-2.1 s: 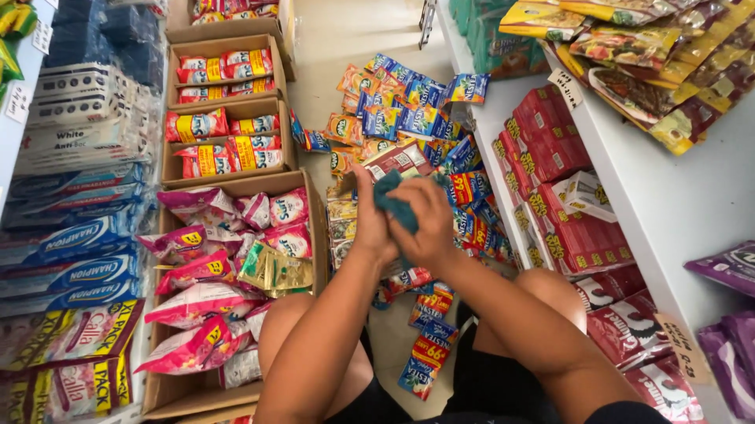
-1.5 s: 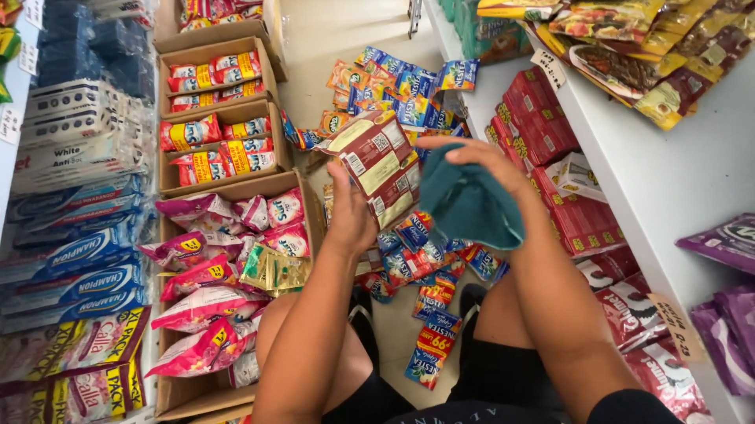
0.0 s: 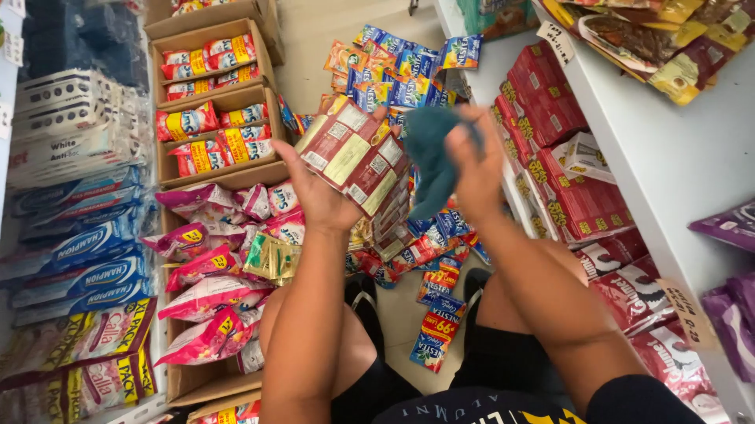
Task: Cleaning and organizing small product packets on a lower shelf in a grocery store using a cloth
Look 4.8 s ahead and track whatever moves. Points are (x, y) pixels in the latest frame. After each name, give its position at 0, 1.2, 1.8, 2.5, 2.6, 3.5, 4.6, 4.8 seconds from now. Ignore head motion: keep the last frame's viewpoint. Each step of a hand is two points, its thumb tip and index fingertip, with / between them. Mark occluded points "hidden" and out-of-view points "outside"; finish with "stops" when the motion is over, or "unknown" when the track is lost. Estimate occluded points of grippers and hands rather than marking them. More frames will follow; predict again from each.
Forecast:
teal cleaning cloth: (434, 155) (461, 161) (440, 197) (441, 157) (426, 163) (423, 168) (441, 209) (441, 209)
maroon and yellow sachet strip: (356, 163) (387, 162) (356, 155) (369, 170) (380, 179) (403, 191) (306, 164) (324, 188)
left hand: (267, 141)/(348, 102) (332, 133)/(379, 125) (315, 153)/(334, 120) (311, 135)/(352, 124) (328, 127)/(386, 122) (356, 155)/(418, 148) (251, 160)/(277, 129) (267, 184)/(301, 155)
right hand: (443, 124)/(453, 106) (449, 116)/(451, 110) (414, 176)/(399, 140) (429, 134)/(427, 113) (421, 143)/(420, 125) (422, 123)/(418, 117) (401, 216)/(397, 175) (409, 196)/(396, 183)

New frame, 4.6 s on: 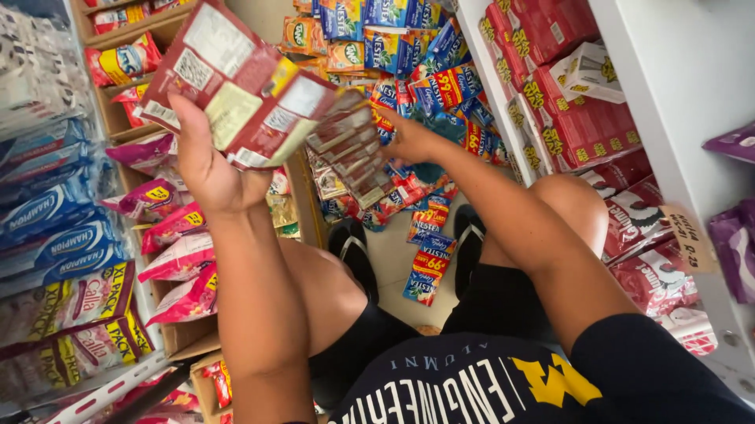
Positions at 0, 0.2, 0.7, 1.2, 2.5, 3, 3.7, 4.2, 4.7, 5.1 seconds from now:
teal cleaning cloth: (439, 139) (439, 139) (439, 139) (439, 139) (439, 139) (439, 139) (439, 139) (383, 141) (342, 195) (363, 173)
maroon and yellow sachet strip: (260, 106) (286, 134) (370, 102) (383, 145) outside hidden hidden hidden hidden hidden
maroon and yellow sachet strip: (328, 179) (328, 179) (328, 179) (328, 179) (328, 179) (328, 179) (328, 179) (328, 179) (328, 179) (234, 127)
left hand: (178, 107)/(206, 61) (204, 138)/(243, 96) (347, 138)/(290, 30) (360, 109)/(350, 114) (410, 244)/(386, 241) (435, 210)/(417, 197) (176, 50)/(172, 35) (192, 37)/(197, 32) (221, 41)/(222, 32) (231, 51)/(238, 46)
right hand: (381, 158)/(373, 110) (388, 135)/(373, 120) (390, 80)/(381, 73) (440, 86)/(423, 35) outside unknown

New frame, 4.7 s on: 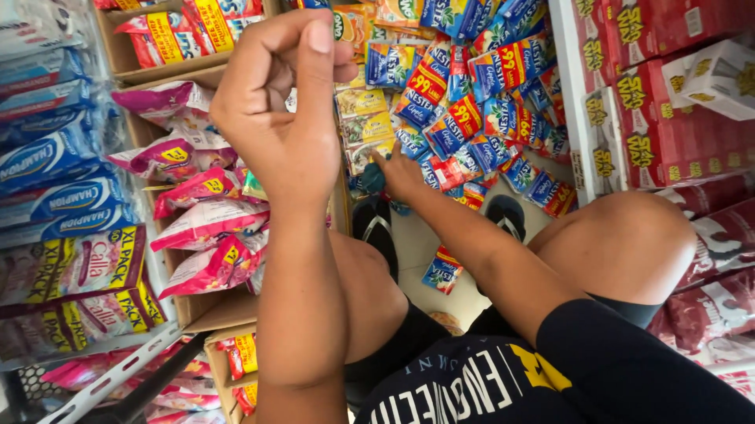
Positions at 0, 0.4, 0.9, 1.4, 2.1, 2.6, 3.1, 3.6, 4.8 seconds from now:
teal cleaning cloth: (373, 179) (403, 160) (615, 138) outside (525, 173) (616, 95) (715, 61) (620, 72) (420, 146)
maroon and yellow sachet strip: (366, 127) (371, 134) (461, 94) (605, 119) (430, 119) (483, 123) (527, 89) (422, 95) (424, 69)
left hand: (319, 33)/(320, 19) (328, 47)/(334, 37) (465, 186)/(452, 87) (479, 176)/(475, 166) (362, 68)/(379, 60) (455, 79)/(533, 111) (500, 230)/(529, 193) (458, 118)/(465, 59) (328, 108)/(417, 120)
right hand: (392, 174)/(372, 149) (404, 158)/(403, 144) (573, 115)/(622, 87) outside (531, 185)/(504, 145) (608, 95)/(624, 40) (731, 15)/outside (621, 72)/outside (405, 168)/(406, 144)

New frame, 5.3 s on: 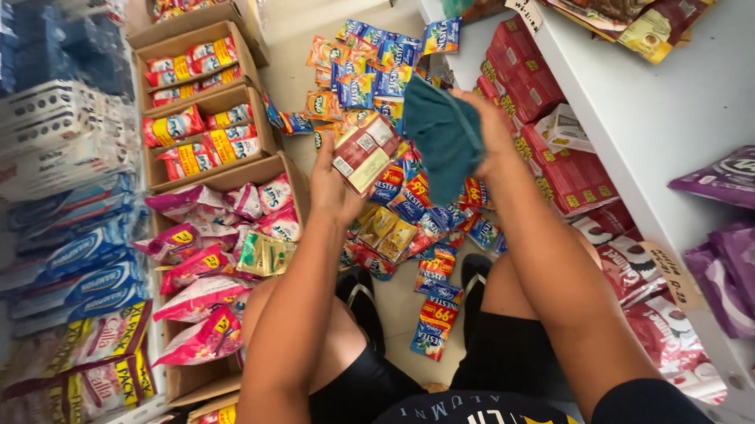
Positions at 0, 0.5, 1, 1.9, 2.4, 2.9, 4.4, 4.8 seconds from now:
teal cleaning cloth: (442, 135) (432, 158) (461, 192) (332, 199) (336, 203) (438, 164) (350, 177) (366, 176)
maroon and yellow sachet strip: (367, 155) (385, 170) (359, 167) (351, 155) (361, 156) (345, 172) (329, 144) (354, 196)
left hand: (323, 133)/(360, 134) (373, 132)/(408, 132) (349, 125)/(369, 114) (367, 159)/(365, 105) (370, 147)/(390, 140) (340, 130)/(352, 112) (323, 149)/(342, 140) (346, 145)/(375, 149)
right hand: (452, 92)/(450, 99) (433, 114)/(426, 119) (453, 147)/(429, 136) (337, 199)/(344, 184) (334, 207)/(343, 195) (434, 113)/(406, 108) (344, 188)/(351, 172) (359, 179)/(370, 176)

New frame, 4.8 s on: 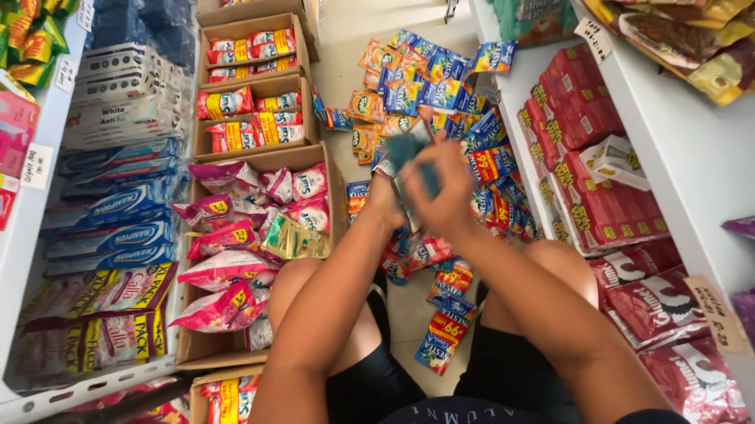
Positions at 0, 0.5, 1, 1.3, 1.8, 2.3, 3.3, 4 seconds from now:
teal cleaning cloth: (410, 163) (464, 155) (459, 200) (466, 205) (460, 205) (397, 169) (403, 149) (448, 199)
maroon and yellow sachet strip: (399, 177) (417, 188) (398, 158) (396, 173) (368, 160) (370, 165) (379, 183) (385, 171)
left hand: (402, 125)/(428, 134) (431, 171)/(444, 166) (429, 176)/(425, 145) (413, 151)/(415, 143) (342, 106)/(380, 75) (374, 126)/(417, 95) (425, 168)/(431, 128) (421, 163)/(407, 145)
right hand: (404, 164)/(414, 163) (456, 119)/(469, 124) (440, 162)/(428, 153) (457, 166)/(433, 150) (439, 177)/(426, 150) (392, 165)/(400, 155) (407, 146)/(411, 141) (427, 164)/(425, 165)

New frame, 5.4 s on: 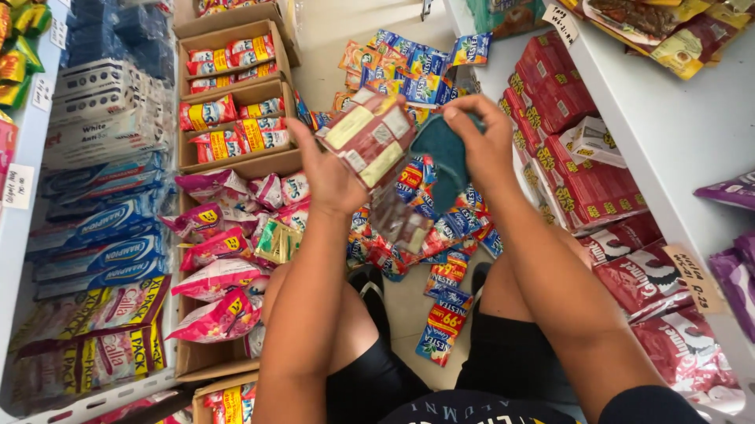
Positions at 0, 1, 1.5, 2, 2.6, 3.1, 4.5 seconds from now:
teal cleaning cloth: (444, 153) (448, 147) (464, 177) (454, 186) (377, 176) (387, 159) (399, 141)
maroon and yellow sachet strip: (370, 141) (400, 158) (393, 156) (373, 142) (364, 110) (392, 112) (391, 117)
left hand: (283, 125)/(377, 94) (330, 133)/(404, 125) (322, 122)/(402, 125) (291, 117)/(363, 84) (333, 148)/(380, 147) (348, 133)/(401, 135) (332, 104)/(398, 114)
right hand: (449, 114)/(448, 110) (441, 106)/(444, 109) (454, 138)/(432, 125) (440, 165)/(418, 131) (371, 181)/(372, 159) (383, 153)/(383, 142) (392, 146)/(395, 132)

